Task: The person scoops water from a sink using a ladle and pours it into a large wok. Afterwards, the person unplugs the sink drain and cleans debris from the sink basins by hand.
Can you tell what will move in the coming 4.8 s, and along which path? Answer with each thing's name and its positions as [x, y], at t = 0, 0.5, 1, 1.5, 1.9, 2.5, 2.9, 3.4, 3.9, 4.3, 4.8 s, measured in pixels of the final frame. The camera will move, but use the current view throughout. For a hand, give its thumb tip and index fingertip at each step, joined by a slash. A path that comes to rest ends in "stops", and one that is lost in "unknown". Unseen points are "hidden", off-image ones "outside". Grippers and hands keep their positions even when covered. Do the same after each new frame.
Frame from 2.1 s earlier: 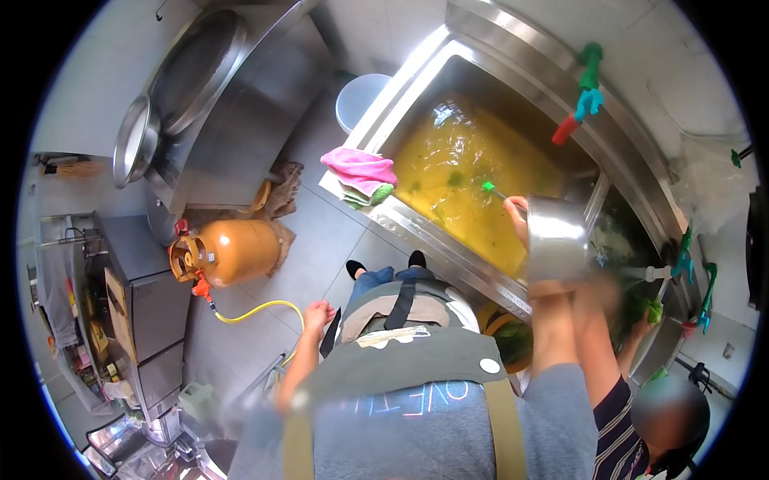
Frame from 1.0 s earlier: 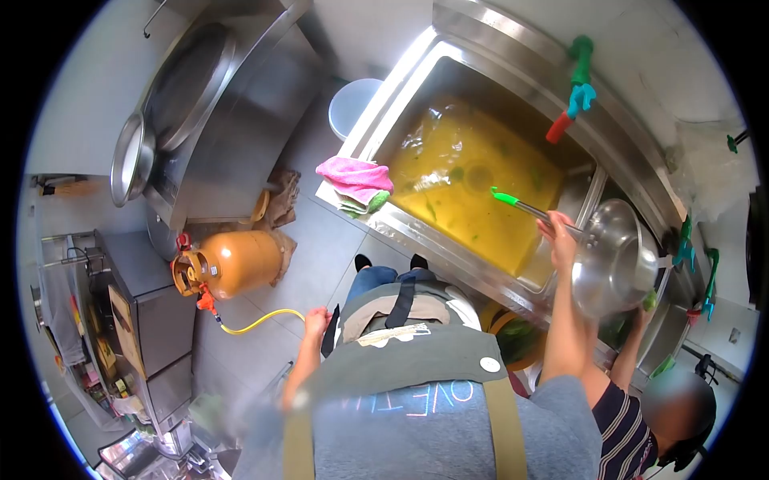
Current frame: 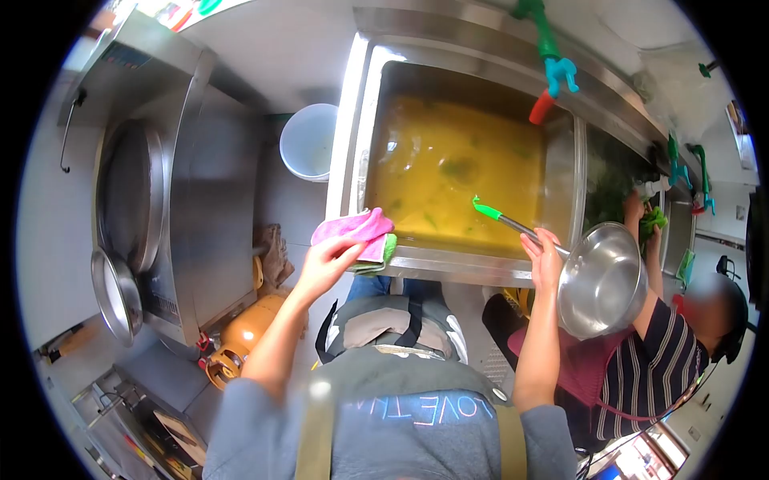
steel ladle with green handle tip: [598, 278] [597, 267] [578, 227] [506, 276] [519, 276] [386, 239] [492, 182] [616, 275] [740, 193] [593, 187] [532, 188]
left hand: [359, 246]/[360, 246] [458, 198]/[456, 192] [467, 216]/[463, 208] [451, 225]/[448, 219] [426, 225]/[424, 223] [264, 255]/[269, 248] [261, 247]/[266, 241] [305, 216]/[309, 210] [400, 154]/[406, 149] [404, 179]/[408, 173] [433, 173]/[433, 152]
right hand: [542, 231]/[540, 228] [547, 213]/[542, 212] [521, 184]/[517, 184] [495, 203]/[495, 199] [502, 205]/[502, 202] [432, 196]/[435, 194] [479, 167]/[474, 171] [584, 220]/[558, 221] [701, 179]/[687, 187] [569, 241]/[568, 252] [537, 267]/[524, 277]

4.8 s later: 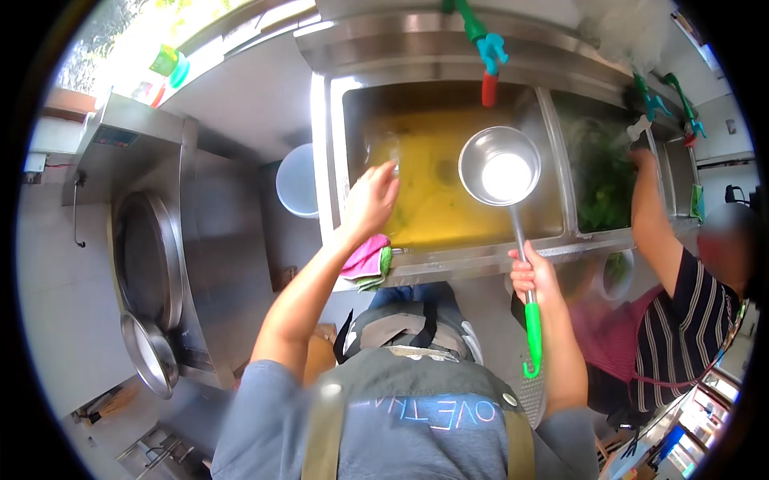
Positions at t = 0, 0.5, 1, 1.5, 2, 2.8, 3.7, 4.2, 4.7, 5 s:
steel ladle with green handle tip: [500, 168] [501, 160] [505, 152] [493, 155] [490, 156] [497, 158] [473, 170] [481, 161] [499, 262] [490, 474]
left hand: [397, 180]/[393, 162] [511, 66]/[511, 55] [518, 59]/[515, 52] [517, 57]/[499, 38] [495, 66]/[472, 45] [277, 248]/[277, 243] [273, 188]/[276, 184] [279, 180]/[283, 177] [292, 189]/[297, 183] [355, 229]/[360, 219]
right hand: [527, 242]/[516, 256] [519, 260]/[522, 269] [510, 236]/[516, 249] [481, 250]/[486, 267] [458, 261]/[465, 276] [464, 272]/[472, 280] [418, 258]/[427, 271] [413, 255]/[420, 269] [403, 358]/[405, 366] outside

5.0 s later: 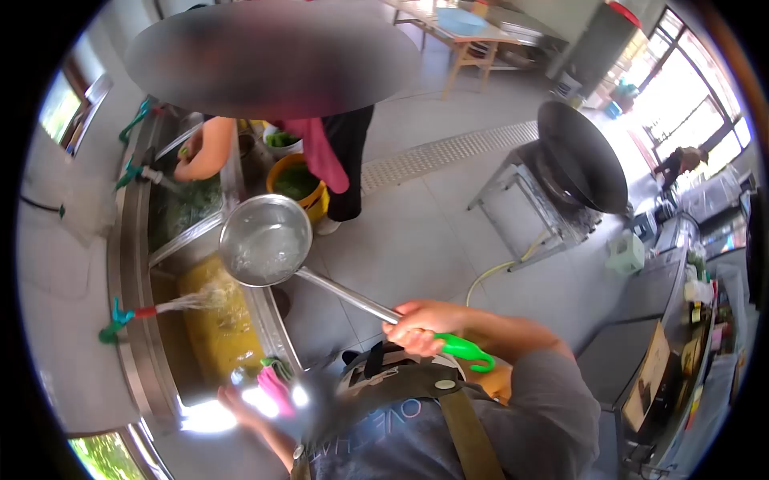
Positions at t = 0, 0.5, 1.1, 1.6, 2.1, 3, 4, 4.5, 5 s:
steel ladle with green handle tip: [267, 241] [561, 151] [622, 161] [647, 146] [515, 118] [196, 268] [220, 241] [186, 287] [164, 314]
left hand: [226, 390]/[222, 388] [279, 318]/[275, 313] [308, 303]/[302, 299] [320, 293]/[315, 289] [289, 339]/[285, 337] [194, 352]/[198, 349] [204, 328]/[197, 318] [216, 340]/[215, 340] [123, 315]/[110, 312]
right hand: [389, 338]/[398, 334] [593, 248]/[603, 258] [613, 195]/[618, 199] [623, 223]/[629, 221] [526, 237]/[530, 241] [269, 344]/[278, 348] [277, 340]/[284, 345] [241, 344]/[249, 347] [210, 337]/[214, 345]

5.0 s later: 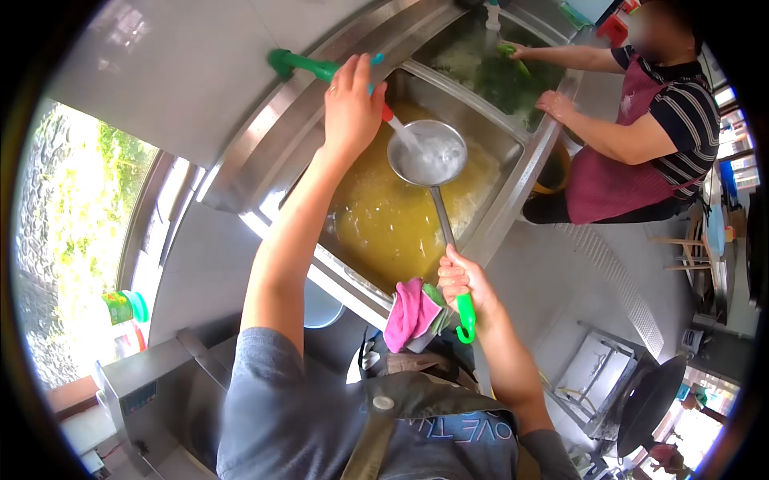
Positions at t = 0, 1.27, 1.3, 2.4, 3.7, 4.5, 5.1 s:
steel ladle with green handle tip: [428, 155] [411, 162] [412, 164] [416, 153] [425, 156] [465, 159] [492, 205]
left hand: [380, 88]/[366, 62] [376, 63]/[369, 58] [375, 64]/[367, 58] [325, 235]/[319, 230] [325, 247]/[318, 239] [368, 383]/[359, 382] [499, 433]/[493, 436]
right hand: [453, 246]/[453, 263] [438, 256]/[443, 272] [438, 256]/[443, 272] [436, 266]/[451, 273] [446, 275]/[460, 282] [534, 236]/[540, 234] [575, 224]/[581, 220]

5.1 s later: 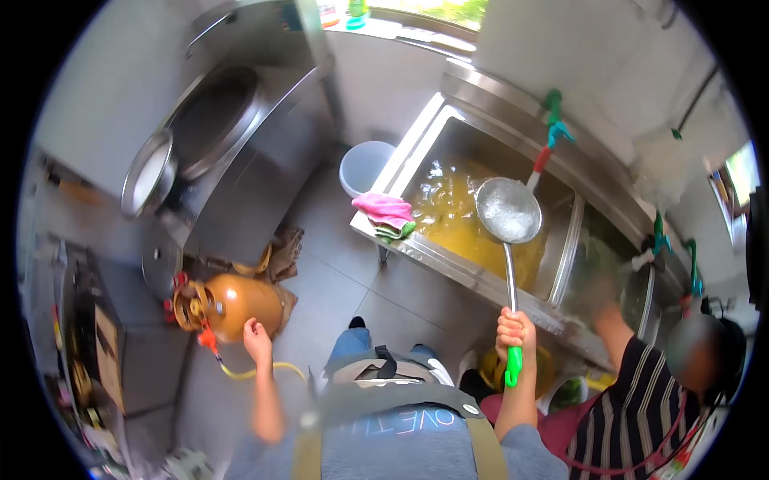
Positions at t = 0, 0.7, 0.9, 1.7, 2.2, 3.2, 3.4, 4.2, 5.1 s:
steel ladle with green handle tip: [508, 212] [293, 386] [229, 471] outside outside outside outside [155, 471] [529, 312]
left hand: [259, 324]/[254, 319] [320, 467]/[315, 465] outside outside outside outside outside outside outside
right hand: [511, 312]/[517, 318] [455, 428]/[469, 434] outside outside outside outside outside outside/[220, 479] [511, 336]/[510, 351]

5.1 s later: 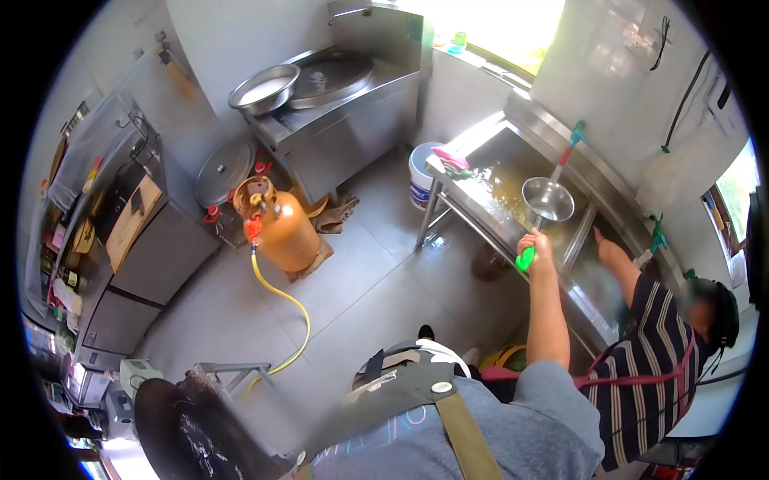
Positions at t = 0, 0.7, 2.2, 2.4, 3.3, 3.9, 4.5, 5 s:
steel ladle with green handle tip: [547, 200] [553, 184] [554, 172] [553, 174] [554, 183] [559, 184] [556, 182] [555, 178]
round metal drain plug: hidden hidden hidden hidden [511, 209] [498, 210] [537, 141] [539, 143]
left hand: [244, 413]/[246, 414] [444, 210]/[441, 210] [514, 205]/[515, 204] [511, 210]/[511, 212] [513, 209]/[515, 208] [497, 213]/[497, 214] [533, 145]/[536, 140] [551, 179]/[551, 181]
right hand: [534, 226]/[533, 234] [555, 213]/[561, 220] [557, 202]/[559, 204] [557, 203]/[558, 205] [557, 209]/[558, 211] [559, 209]/[560, 211] [558, 214]/[560, 216] [553, 212]/[556, 216]

